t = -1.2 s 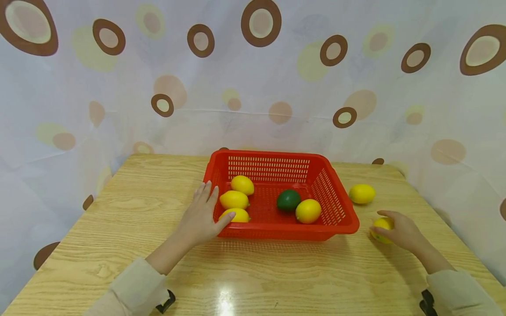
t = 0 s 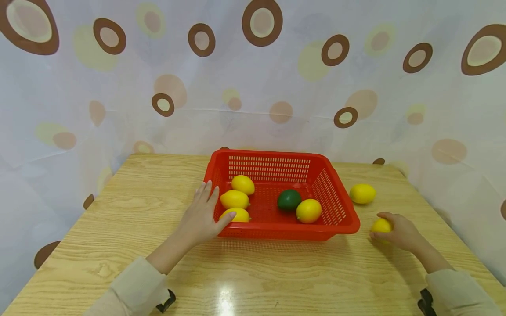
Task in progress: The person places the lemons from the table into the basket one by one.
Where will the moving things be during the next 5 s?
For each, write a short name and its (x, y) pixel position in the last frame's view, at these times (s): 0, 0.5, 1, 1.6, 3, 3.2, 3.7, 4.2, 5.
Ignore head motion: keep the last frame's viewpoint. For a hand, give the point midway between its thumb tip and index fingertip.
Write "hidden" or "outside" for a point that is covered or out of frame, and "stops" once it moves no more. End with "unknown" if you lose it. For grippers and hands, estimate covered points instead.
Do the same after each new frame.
yellow lemon: (383, 228) (383, 226) (385, 220) (385, 214) (379, 198) (378, 197) (373, 193) (369, 190) (362, 187)
right hand: (375, 222) (375, 220) (377, 216) (376, 209) (371, 192) (370, 190) (364, 188) (361, 185) (355, 182)

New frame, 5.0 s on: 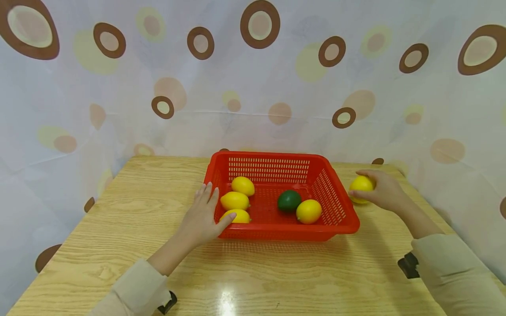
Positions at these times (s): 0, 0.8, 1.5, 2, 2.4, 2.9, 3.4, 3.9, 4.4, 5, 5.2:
yellow lemon: (361, 186) (347, 183) (335, 183) (326, 183) (321, 182) (314, 181) (304, 180) (294, 180) (283, 181) (278, 193) (279, 197)
right hand: (354, 181) (339, 179) (328, 180) (319, 180) (315, 180) (309, 178) (299, 177) (290, 177) (280, 178) (274, 191) (275, 194)

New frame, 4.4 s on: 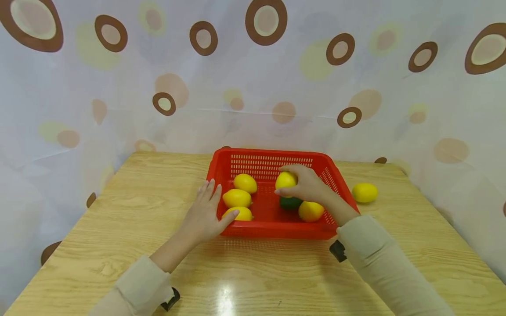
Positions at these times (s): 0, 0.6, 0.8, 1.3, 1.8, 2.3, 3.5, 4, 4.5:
yellow lemon: (286, 183) (281, 195) (282, 199) (281, 206) (282, 209) (276, 214) (272, 218) stops
right hand: (283, 180) (277, 192) (278, 196) (276, 204) (277, 207) (272, 212) (274, 213) (274, 209) (281, 200)

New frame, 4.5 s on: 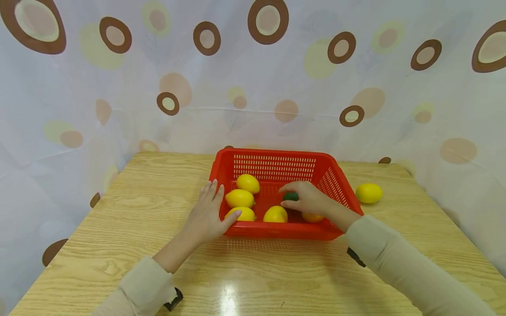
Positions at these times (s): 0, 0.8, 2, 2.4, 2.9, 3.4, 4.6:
right hand: (285, 198) (299, 193) (313, 190) (316, 188) (323, 185) (330, 182) (351, 180)

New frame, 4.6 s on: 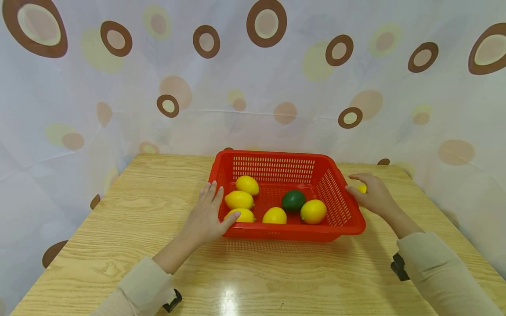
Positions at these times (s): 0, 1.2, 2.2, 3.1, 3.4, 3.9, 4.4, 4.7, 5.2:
right hand: (349, 181) (354, 181) (357, 184) (359, 186) (360, 187) (362, 189) stops

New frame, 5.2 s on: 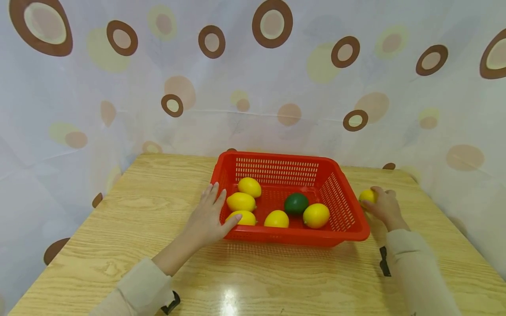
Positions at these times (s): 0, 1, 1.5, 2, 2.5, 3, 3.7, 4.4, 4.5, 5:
yellow lemon: (368, 198) (369, 201) (369, 203) (371, 201) (371, 199) (374, 196) (373, 197) (374, 192) (374, 191) (372, 184)
right hand: (368, 194) (367, 197) (368, 199) (368, 196) (368, 195) (370, 192) (368, 192) (370, 187) (369, 187) (367, 180)

